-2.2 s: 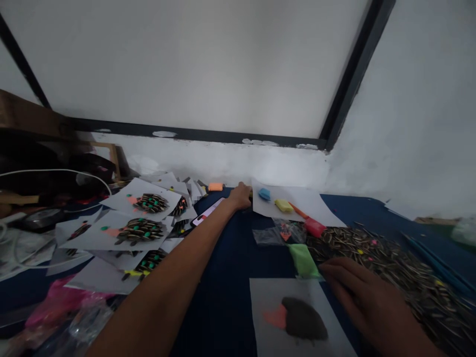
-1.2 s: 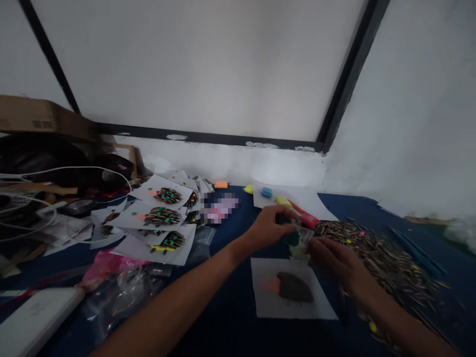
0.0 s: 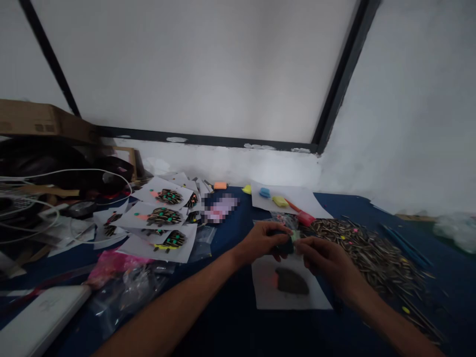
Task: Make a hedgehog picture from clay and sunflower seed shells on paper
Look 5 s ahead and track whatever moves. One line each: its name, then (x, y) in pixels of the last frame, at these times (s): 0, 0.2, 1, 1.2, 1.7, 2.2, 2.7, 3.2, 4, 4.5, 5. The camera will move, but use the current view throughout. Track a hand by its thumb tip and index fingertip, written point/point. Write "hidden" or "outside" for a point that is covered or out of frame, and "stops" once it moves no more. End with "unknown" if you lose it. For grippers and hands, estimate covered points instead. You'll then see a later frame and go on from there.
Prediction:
left hand: (297, 238)/(294, 236) (300, 245)/(295, 236) (304, 250)/(298, 244) (301, 246)/(295, 241) (302, 249)/(297, 240) (296, 247)/(299, 240) (300, 246)/(300, 241) (301, 241)/(295, 240) (305, 252)/(298, 247) (307, 253)/(296, 247) (293, 247)/(290, 237)
right hand: (296, 243)/(298, 253) (299, 242)/(301, 256) (297, 253)/(302, 261) (302, 246)/(301, 259) (299, 248)/(303, 261) (298, 248)/(308, 262) (302, 251)/(307, 262) (303, 251)/(305, 252) (301, 251)/(300, 257) (302, 253)/(300, 257) (312, 245)/(311, 248)

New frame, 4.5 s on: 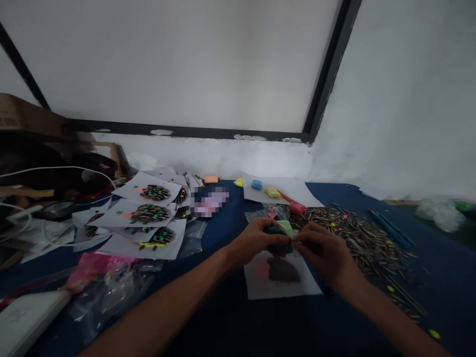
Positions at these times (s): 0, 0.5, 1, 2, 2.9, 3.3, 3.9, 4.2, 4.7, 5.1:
small clear bag of dark clay: (280, 241) (275, 234) (254, 228) (263, 252) (266, 250) (265, 253) (260, 247) (252, 237) (253, 238) (256, 240)
left hand: (297, 241)/(287, 236) (284, 236)/(281, 226) (265, 208)/(260, 222) (297, 243)/(293, 249) (297, 239)/(291, 245) (298, 238)/(288, 252) (292, 238)/(283, 247) (274, 227)/(269, 234) (272, 227)/(269, 232) (272, 229)/(267, 237)
right hand: (293, 241)/(291, 245) (302, 233)/(302, 236) (295, 241)/(295, 249) (291, 243)/(292, 243) (293, 241)/(285, 234) (291, 242)/(290, 239) (287, 246)/(289, 248) (282, 257)/(282, 260) (278, 261)/(275, 265) (282, 273)/(274, 276)

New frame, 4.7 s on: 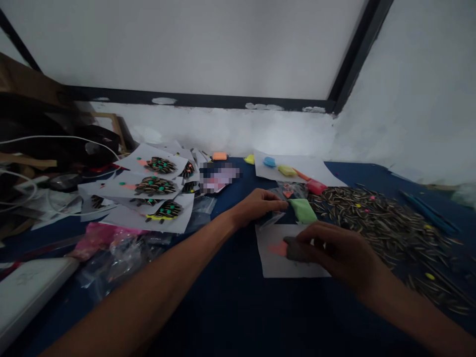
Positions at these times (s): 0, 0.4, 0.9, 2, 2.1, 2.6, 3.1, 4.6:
left hand: (292, 206)/(287, 212) (293, 208)/(285, 217) (292, 208)/(284, 216) (291, 208)/(285, 215) (292, 209)/(285, 215) (289, 210)/(286, 216) (286, 213)/(287, 216) (285, 213)/(287, 217)
right hand: (300, 242)/(296, 246) (305, 255)/(295, 258) (299, 253)/(291, 257) (275, 246)/(267, 252) (278, 249)/(268, 253) (290, 245)/(281, 247) (301, 247)/(302, 255) (302, 248)/(301, 257)

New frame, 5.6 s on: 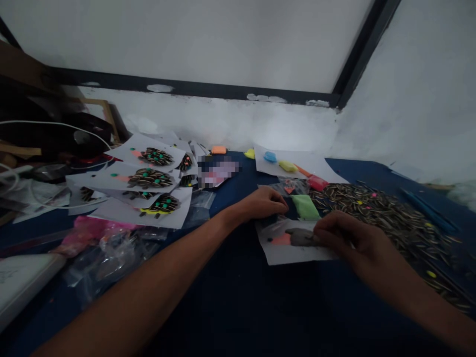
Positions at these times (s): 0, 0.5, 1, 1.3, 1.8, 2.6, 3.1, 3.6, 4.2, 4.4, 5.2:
small clear bag of dark clay: (273, 219) (277, 211) (289, 227) (290, 222) (282, 221) (276, 223) (275, 224) (275, 219) (292, 230) (292, 231) (291, 234)
white paper with clay hedgehog: (297, 238) (298, 248) (298, 248) (298, 248) (298, 248) (298, 248) (298, 240) (298, 248) stops
left hand: (287, 210)/(288, 214) (302, 202)/(299, 208) (340, 222)/(320, 232) (328, 210)/(318, 218) (315, 214)/(312, 219) (296, 217)/(293, 221) (294, 217)/(291, 221) (301, 212)/(298, 219) (328, 219)/(326, 235) (325, 222)/(328, 237) (339, 225)/(331, 239)
right hand: (316, 227)/(316, 237) (321, 222)/(321, 230) (325, 221)/(324, 224) (329, 216)/(319, 214) (313, 246)/(314, 255) (306, 246)/(307, 256) (312, 240)/(316, 250) (318, 226)/(319, 235) (326, 222)/(328, 225) (327, 222)/(325, 220) (329, 222)/(324, 225)

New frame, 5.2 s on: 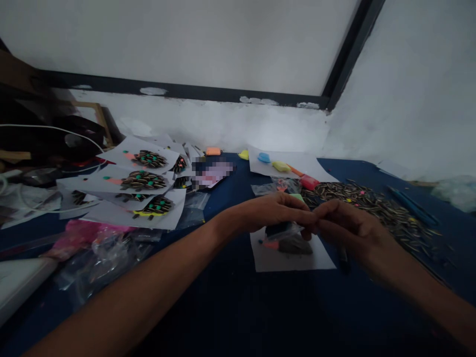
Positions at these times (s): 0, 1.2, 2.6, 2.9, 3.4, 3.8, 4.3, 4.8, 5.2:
small clear bag of dark clay: (281, 231) (275, 218) (265, 222) stops
left hand: (325, 220)/(317, 234) (305, 206)/(300, 219) (281, 214)/(281, 217) stops
right hand: (315, 218)/(312, 222) (320, 212)/(322, 218) (299, 238)/(297, 242) (300, 236)/(297, 240) (297, 239)/(291, 244) (291, 239)/(288, 246) (289, 240)/(286, 250) (293, 243)/(286, 252) (300, 246)/(285, 250)

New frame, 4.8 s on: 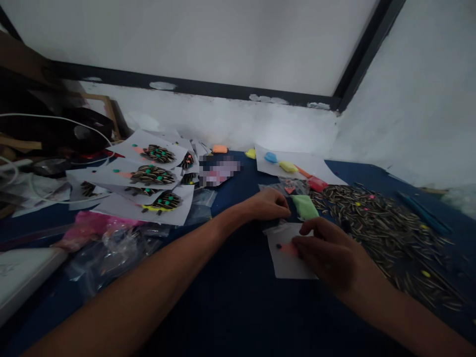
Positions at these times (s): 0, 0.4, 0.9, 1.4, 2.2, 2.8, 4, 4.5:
right hand: (303, 246)/(295, 254) (311, 249)/(294, 252) (312, 250)/(294, 251) (315, 249)/(294, 249) (346, 261)/(310, 246) (345, 269)/(316, 255) (321, 250)/(298, 243) (330, 252)/(299, 244)

